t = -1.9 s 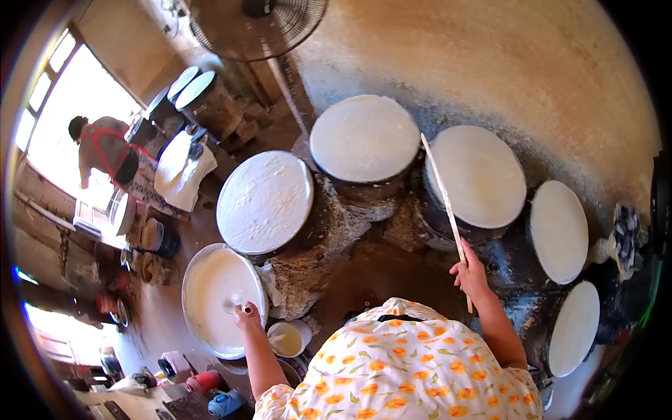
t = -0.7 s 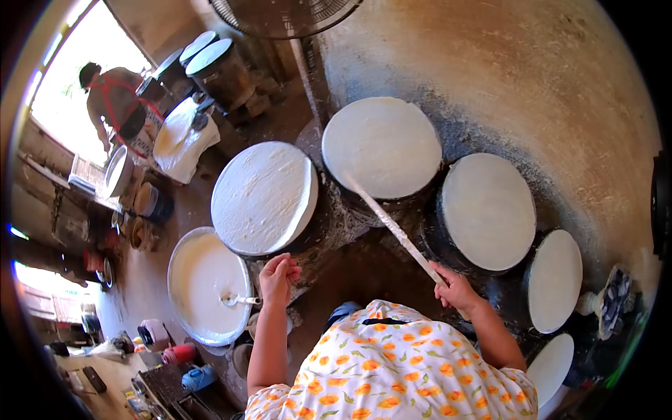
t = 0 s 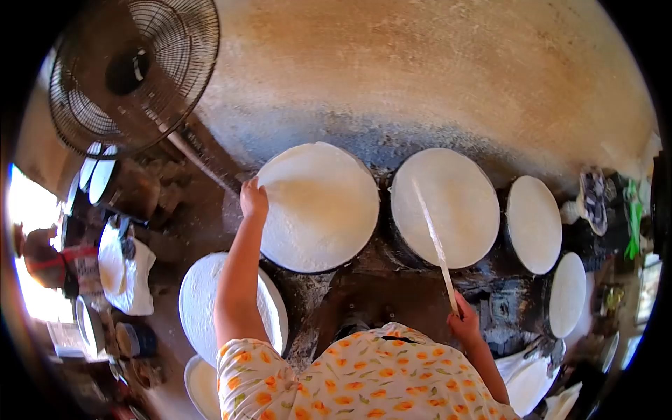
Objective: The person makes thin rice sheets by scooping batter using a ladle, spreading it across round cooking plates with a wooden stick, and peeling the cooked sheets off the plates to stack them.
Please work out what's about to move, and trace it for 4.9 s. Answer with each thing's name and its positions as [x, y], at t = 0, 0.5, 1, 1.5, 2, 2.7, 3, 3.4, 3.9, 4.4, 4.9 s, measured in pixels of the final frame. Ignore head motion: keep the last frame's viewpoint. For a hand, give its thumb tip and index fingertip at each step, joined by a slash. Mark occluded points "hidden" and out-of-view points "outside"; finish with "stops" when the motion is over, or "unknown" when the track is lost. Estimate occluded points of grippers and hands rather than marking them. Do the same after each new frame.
long wooden spreading stick: [439, 250] [453, 262] [452, 261] [515, 323] outside outside [512, 387] [483, 348] [436, 345] [430, 340] [408, 322]
round white rice sheet: [317, 207] [318, 209] [343, 217] [534, 351] [575, 386] [524, 387] stops
left hand: [261, 187]/[256, 177] [278, 159]/[273, 158] [294, 188]/[285, 190] [544, 326]/[544, 334] [562, 405]/[564, 406] [497, 406]/[502, 404] [473, 377]/[478, 372] [349, 297]/[348, 295] [317, 271]/[320, 273] [318, 272]/[317, 270] [345, 298]/[342, 297]
right hand: [452, 317]/[454, 294] [452, 333]/[459, 309] [458, 329]/[461, 308] [492, 372]/[504, 356] outside outside [478, 419]/[492, 410] [469, 394]/[477, 383] [444, 388]/[445, 379] [440, 386]/[441, 375] [442, 366]/[440, 352]

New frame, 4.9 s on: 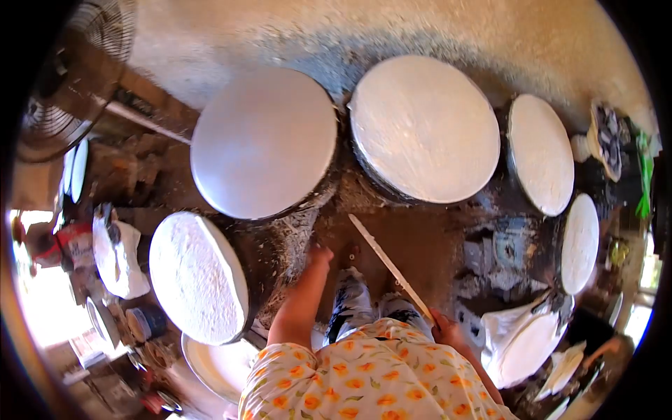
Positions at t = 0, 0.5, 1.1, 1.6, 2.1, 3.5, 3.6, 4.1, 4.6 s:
long wooden spreading stick: [394, 271] [343, 244] [333, 228] [344, 216] [346, 238] [367, 259] [387, 263] [532, 311] [476, 402]
round white rice sheet: [197, 277] [197, 277] [197, 277] [197, 277] [197, 277] [142, 302] [178, 305] [564, 352] [555, 375]
round gray metal cooking plate: [264, 143] [264, 143] [246, 131] [246, 116] [256, 140] stops
left hand: [326, 244]/[323, 243] [322, 343]/[323, 340] [319, 351]/[322, 348] [328, 349]/[329, 346] [303, 343]/[305, 340] [121, 330]/[110, 312] [142, 326]/[130, 303] [549, 368]/[547, 369] [561, 340]/[559, 342]
right hand: [436, 325]/[433, 309] [408, 271]/[399, 268] [396, 265]/[384, 262] [406, 260]/[394, 257] [404, 274]/[392, 270] [418, 315]/[408, 305] [427, 321]/[419, 310] [493, 358]/[499, 349] [448, 409]/[455, 404]

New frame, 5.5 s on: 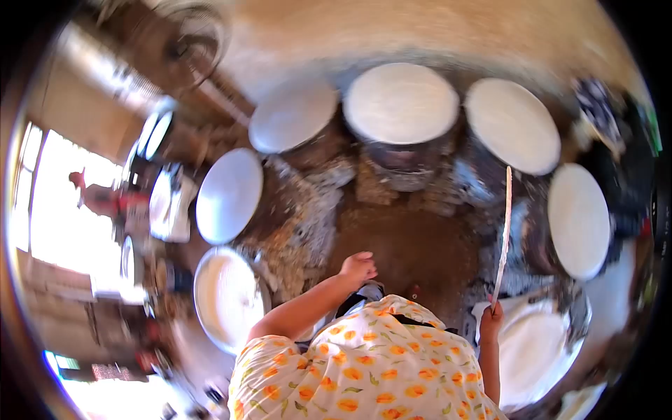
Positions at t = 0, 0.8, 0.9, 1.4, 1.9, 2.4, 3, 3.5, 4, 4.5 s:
long wooden spreading stick: [506, 239] [262, 197] [260, 201] [234, 211] [217, 229] [200, 229] [265, 172] [258, 180] [232, 175] [237, 177]
long-handled batter ladle: hidden [250, 306] [246, 308] [187, 320] [178, 328] [173, 266] [223, 196] [170, 185] [186, 202] [176, 211]
left hand: [374, 262]/[373, 253] [241, 306]/[241, 307] [236, 307]/[237, 308] [183, 329]/[185, 320] [173, 333]/[177, 327] [172, 271]/[175, 268] [223, 210]/[220, 202] [171, 206]/[161, 196] [186, 219]/[185, 211] [173, 231]/[177, 222]
right hand: [489, 309]/[488, 297] [302, 234]/[297, 231] [300, 233]/[295, 231] [273, 219]/[267, 220] [255, 223]/[242, 220] [246, 214]/[224, 216] [309, 189]/[289, 178] [298, 207]/[281, 194] [259, 190]/[246, 181] [264, 198]/[252, 187]

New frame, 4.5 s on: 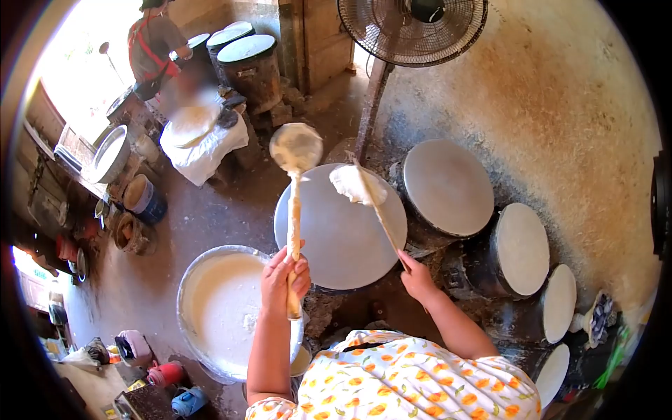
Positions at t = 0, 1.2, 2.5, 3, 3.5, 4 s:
long wooden spreading stick: [382, 218] [339, 223] [363, 218] [352, 244] [384, 265] [393, 290]
long-handled batter ladle: [294, 215] [268, 256] [269, 291] [280, 304] [294, 308] [265, 331]
left hand: [290, 256]/[301, 244] [265, 299]/[280, 282] [290, 325]/[290, 311] [302, 335]/[301, 320] [310, 337]/[311, 323] [275, 361]/[278, 347]
right hand: [406, 270]/[400, 249] [389, 258]/[372, 242] [408, 231]/[387, 221] [410, 239]/[388, 236] [451, 265]/[432, 261] [432, 319]/[417, 313]

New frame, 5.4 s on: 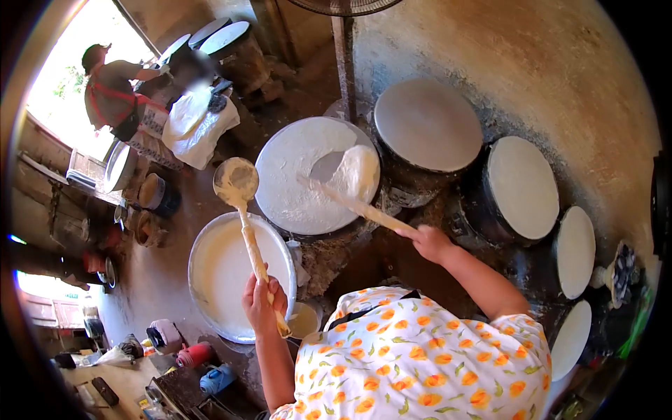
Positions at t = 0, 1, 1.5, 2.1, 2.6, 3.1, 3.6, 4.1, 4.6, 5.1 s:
long wooden spreading stick: [365, 210] [367, 164] [328, 202] [371, 186] [338, 184] [346, 195] [315, 153] [350, 207] [375, 218] [344, 220]
long-handled batter ladle: [251, 241] [263, 234] [263, 230] [277, 221] [277, 224] [294, 198] [258, 240] [245, 320] [250, 296] [178, 347]
left hand: [260, 278]/[265, 266] [273, 278]/[278, 263] [268, 271]/[275, 256] [282, 237]/[288, 247] [280, 247]/[287, 242] [303, 211]/[306, 215] [253, 270]/[269, 258] [245, 335]/[254, 329] [249, 298]/[251, 299] [189, 373]/[194, 358]
right hand: [417, 234]/[401, 228] [407, 209]/[392, 191] [381, 234]/[365, 215] [415, 222]/[397, 205] [385, 224]/[367, 202] [380, 226]/[360, 208] [367, 197]/[349, 174] [391, 237]/[371, 208] [410, 268]/[403, 252] [390, 262]/[374, 238]

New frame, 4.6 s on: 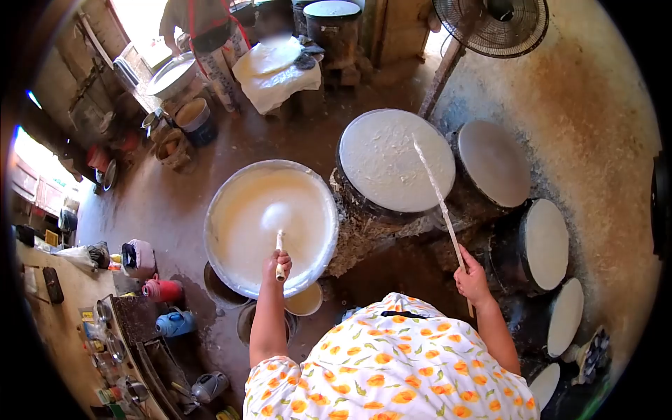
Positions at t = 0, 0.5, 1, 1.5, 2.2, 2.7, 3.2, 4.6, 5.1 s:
long wooden spreading stick: [445, 215] [422, 205] [392, 209] [379, 218] [532, 188] [531, 199] [524, 187] [497, 159] [495, 166]
long-handled batter ladle: [279, 248] [221, 263] [243, 284] [274, 242] [533, 158] [518, 142] [521, 119] [490, 119] [484, 117]
left hand: [277, 250]/[279, 251] [220, 301]/[232, 285] [237, 304]/[252, 298] [274, 266]/[278, 264] [527, 176]/[528, 179] [503, 151]/[507, 140] [514, 131]/[515, 134] [485, 134]/[487, 138] [481, 134]/[483, 137]
right hand: [459, 268]/[457, 252] [446, 257]/[440, 231] [432, 255]/[421, 235] [433, 271]/[422, 254] [529, 243]/[537, 221] [527, 254]/[533, 238] [520, 228]/[522, 214] [507, 199]/[505, 180] [519, 205]/[513, 189]

